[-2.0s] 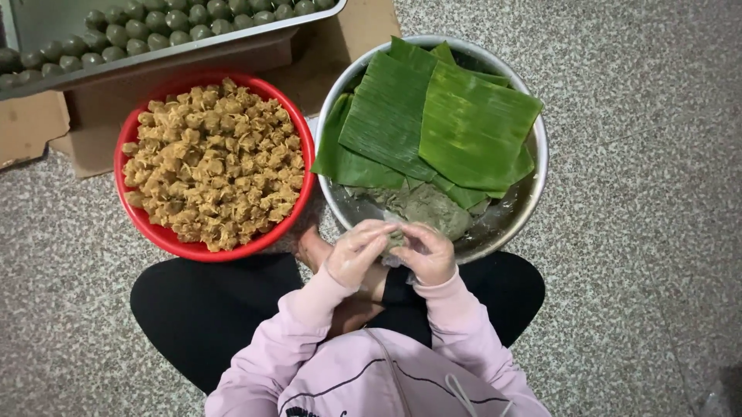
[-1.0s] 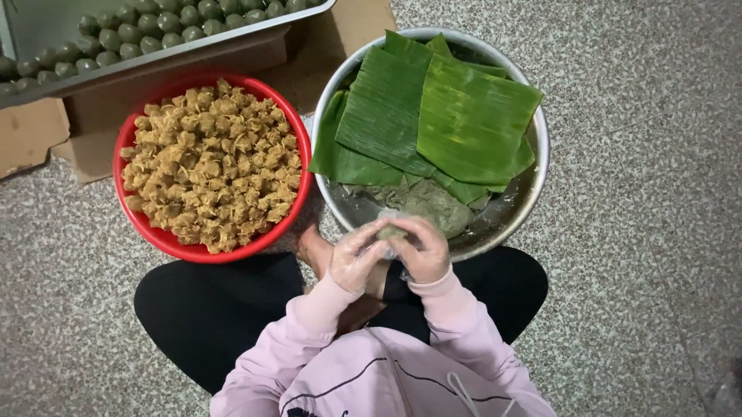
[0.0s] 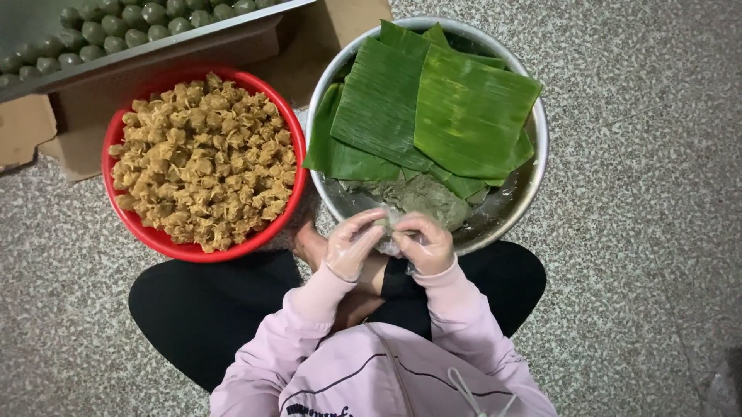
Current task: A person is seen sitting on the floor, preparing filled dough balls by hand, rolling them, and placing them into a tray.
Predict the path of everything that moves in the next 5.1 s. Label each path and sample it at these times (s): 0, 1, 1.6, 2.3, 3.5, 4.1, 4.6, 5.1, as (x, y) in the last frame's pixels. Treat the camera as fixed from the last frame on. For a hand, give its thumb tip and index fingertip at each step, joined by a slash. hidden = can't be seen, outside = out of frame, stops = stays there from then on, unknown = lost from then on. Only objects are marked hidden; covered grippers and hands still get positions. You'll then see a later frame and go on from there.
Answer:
green dough ball: (386, 227) (389, 222) (393, 226) (390, 222) (379, 220) hidden hidden (384, 202)
left hand: (388, 231)/(387, 218) (385, 224)/(391, 206) (393, 231)/(397, 219) (394, 236)/(386, 215) (370, 212)/(385, 204) (352, 214)/(379, 178) (359, 185)/(376, 174) (369, 199)/(383, 187)
right hand: (391, 236)/(399, 224) (384, 239)/(386, 211) (392, 232)/(396, 220) (395, 223)/(400, 218) (407, 221)/(414, 203) (379, 193)/(405, 154) (385, 189)/(407, 149) (386, 218)/(393, 189)

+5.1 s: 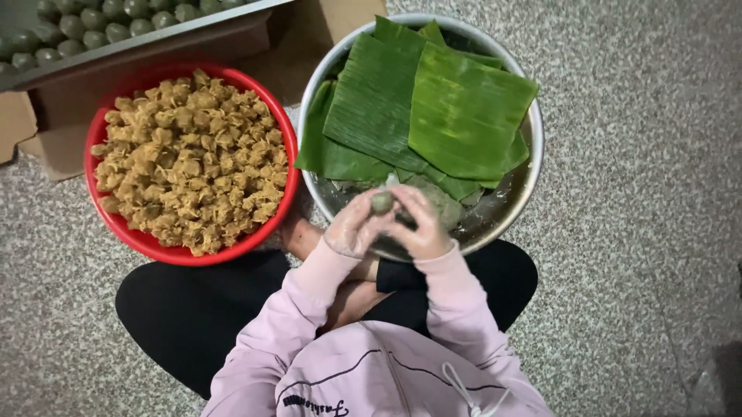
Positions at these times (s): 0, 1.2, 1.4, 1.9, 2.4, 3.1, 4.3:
green dough ball: (381, 203) (389, 221) (392, 224) (392, 228) (381, 225) (323, 182) hidden
left hand: (366, 200)/(380, 187) (382, 231)/(379, 203) (393, 238)/(389, 212) (395, 241)/(391, 219) (381, 233)/(386, 216) (309, 175)/(321, 149) outside
right hand: (384, 219)/(391, 190) (375, 235)/(390, 208) (397, 222)/(398, 214) (395, 231)/(403, 212) (395, 227)/(395, 219) (432, 201)/(432, 190) (429, 167)/(425, 162)

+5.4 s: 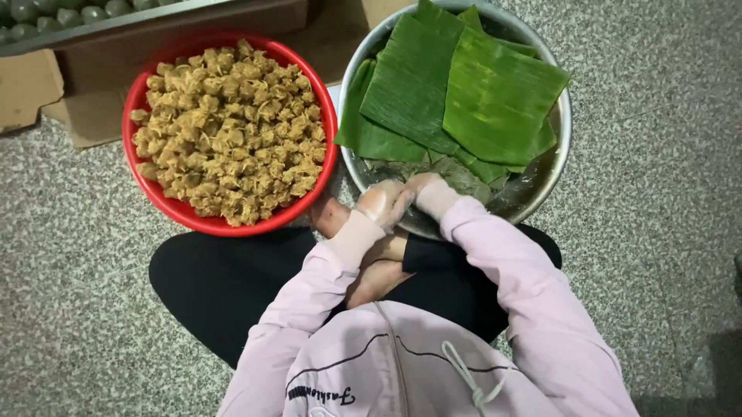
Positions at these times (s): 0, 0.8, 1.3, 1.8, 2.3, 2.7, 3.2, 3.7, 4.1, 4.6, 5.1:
green dough piece: hidden (412, 194) (410, 189) (405, 196) (401, 202) (397, 207) (276, 218) (220, 221) (231, 215) (330, 218) (400, 226)
yellow filling lump: hidden hidden hidden hidden hidden hidden hidden hidden (252, 173) (325, 203) (399, 234)
left hand: (409, 195)/(404, 197) (432, 196)/(437, 196) (411, 175)/(419, 189) (427, 174)/(447, 135) (422, 213)/(425, 188) (382, 200)/(402, 193) (263, 217)/(270, 192) (206, 222)/(201, 200) (250, 215)/(227, 199) (332, 228)/(335, 206) (405, 247)/(400, 215)
right hand: (415, 193)/(416, 197) (423, 220)/(423, 199) (445, 207)/(449, 184) (411, 196)/(428, 143) (421, 190)/(442, 140) (395, 209)/(398, 189) (329, 214)/(313, 171) (230, 158)/(257, 154) (246, 193)/(250, 174) (335, 240)/(332, 215) (394, 244)/(403, 216)

